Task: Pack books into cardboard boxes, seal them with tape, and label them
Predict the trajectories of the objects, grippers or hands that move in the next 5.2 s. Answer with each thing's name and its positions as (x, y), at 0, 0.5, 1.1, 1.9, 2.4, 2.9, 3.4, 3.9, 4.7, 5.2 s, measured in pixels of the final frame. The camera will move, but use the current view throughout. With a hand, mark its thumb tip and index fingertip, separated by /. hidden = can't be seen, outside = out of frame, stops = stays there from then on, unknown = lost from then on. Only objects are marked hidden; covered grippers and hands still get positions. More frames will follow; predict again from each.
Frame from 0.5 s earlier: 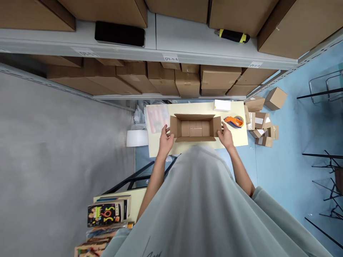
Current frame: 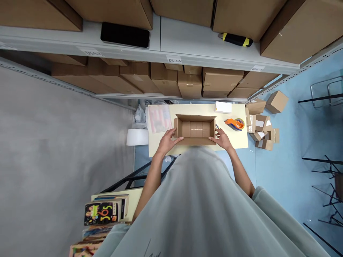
books in translucent wrap: (160, 118) (160, 118) (157, 119) (160, 121) (148, 118) (194, 128) (206, 127) (194, 120) (193, 130) (193, 131)
left hand: (182, 137)/(178, 128) (185, 142)/(178, 127) (149, 128)/(145, 124) (148, 125)/(147, 125) (130, 123)/(129, 125) (183, 131)/(186, 132) (199, 135)/(198, 130) (195, 127)/(192, 127) (185, 147)/(187, 141) (186, 147)/(187, 140)
right hand: (209, 137)/(213, 130) (208, 141)/(212, 127) (153, 125)/(161, 116) (161, 124)/(165, 124) (147, 122)/(154, 120) (201, 132)/(202, 127) (213, 131)/(211, 128) (199, 123)/(201, 118) (198, 130)/(196, 128) (201, 132)/(199, 126)

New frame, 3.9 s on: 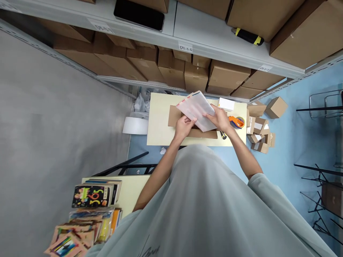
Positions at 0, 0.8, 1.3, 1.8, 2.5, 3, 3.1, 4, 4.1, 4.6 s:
books in translucent wrap: (197, 111) (194, 123) (194, 123) (198, 122) (198, 122) hidden hidden hidden hidden hidden
orange and blue tape dispenser: (237, 122) (237, 122) (237, 122) (237, 122) (237, 122) (237, 122) (237, 122) (236, 122) (235, 121) (224, 115)
left hand: (198, 118)/(195, 119) (184, 138)/(188, 132) (185, 138)/(188, 131) (178, 125)/(168, 116) (183, 130)/(181, 116) (182, 120)/(183, 115) (182, 122)/(183, 118) stops
right hand: (203, 114)/(204, 110) (199, 124)/(197, 121) (202, 125)/(200, 119) (220, 125)/(225, 121) (213, 134)/(214, 124) (214, 126)/(214, 120) (214, 128)/(214, 123) (232, 126)/(235, 124) (232, 124)/(234, 124) (222, 121)/(224, 119)

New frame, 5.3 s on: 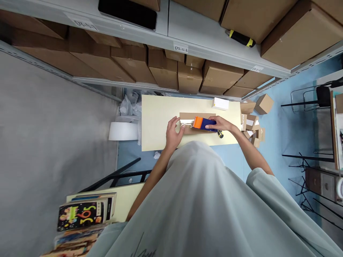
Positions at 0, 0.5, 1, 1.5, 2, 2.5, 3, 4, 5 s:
brown cardboard box: (196, 123) (198, 122) (198, 122) (198, 122) (198, 122) (198, 122) (198, 122) (200, 123) (203, 121)
orange and blue tape dispenser: (205, 124) (206, 126) (205, 127) (204, 126) (207, 122) (212, 120) (211, 119) (211, 121) (232, 121)
left hand: (184, 124)/(181, 118) (194, 122)/(194, 124) (195, 125)/(193, 125) (193, 123)/(192, 125) (180, 120)/(179, 122) (173, 121)/(172, 123) (180, 121)/(178, 124) (203, 131)/(191, 115) (203, 128)/(192, 114)
right hand: (205, 127)/(209, 126) (206, 130)/(209, 128) (206, 130)/(210, 128) (204, 130)/(210, 128) (207, 126)/(214, 125) (208, 124)/(218, 122) (206, 124)/(215, 121) (207, 125)/(214, 121) (230, 123)/(233, 123)

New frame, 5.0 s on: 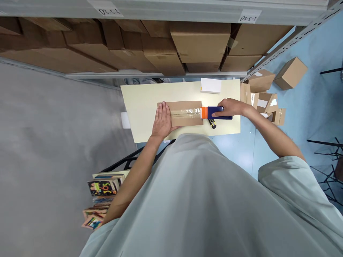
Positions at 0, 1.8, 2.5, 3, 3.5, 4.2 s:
brown cardboard box: (180, 114) (183, 114) (181, 114) (180, 115) (170, 120) (166, 121)
orange and blue tape dispenser: (215, 113) (226, 106) (224, 108) stops
left hand: (182, 123)/(168, 105) (186, 124)/(172, 104) (180, 125)/(177, 109) (166, 114)/(166, 104) unknown
right hand: (211, 117)/(220, 115) (223, 110)/(228, 106) (192, 112)/(201, 103) (196, 108)/(196, 106) (187, 114)/(196, 107) (185, 115)/(194, 104)

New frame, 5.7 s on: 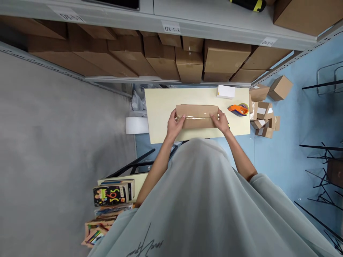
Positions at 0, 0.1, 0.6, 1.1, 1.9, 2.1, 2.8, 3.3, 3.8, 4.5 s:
right hand: (210, 113)/(214, 105) (214, 116)/(216, 108) (211, 124)/(214, 120) (216, 105)/(211, 111) (213, 112)/(213, 113) (213, 106)/(212, 108) (214, 122)/(217, 123) (224, 96)/(226, 95) (222, 97)/(223, 88) (230, 89)/(226, 91)

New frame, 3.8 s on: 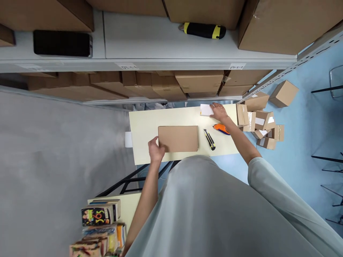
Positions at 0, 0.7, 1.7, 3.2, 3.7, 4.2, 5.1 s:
brown cardboard box: (178, 138) (177, 139) (177, 139) (179, 139) (178, 134) (179, 131) (176, 128)
white label sheet: (209, 109) (209, 108) (225, 111) (195, 133) (199, 125) (201, 131) (200, 130)
left hand: (164, 145)/(161, 136) (207, 112)/(210, 109) (213, 121)/(218, 110) (155, 137)/(156, 132) (148, 132)/(158, 131) unknown
right hand: (208, 116)/(209, 106) (212, 111)/(209, 111) (232, 108)/(230, 111) (191, 138)/(195, 137) (198, 130)/(199, 128) (200, 136)/(203, 133) (200, 135)/(200, 131)

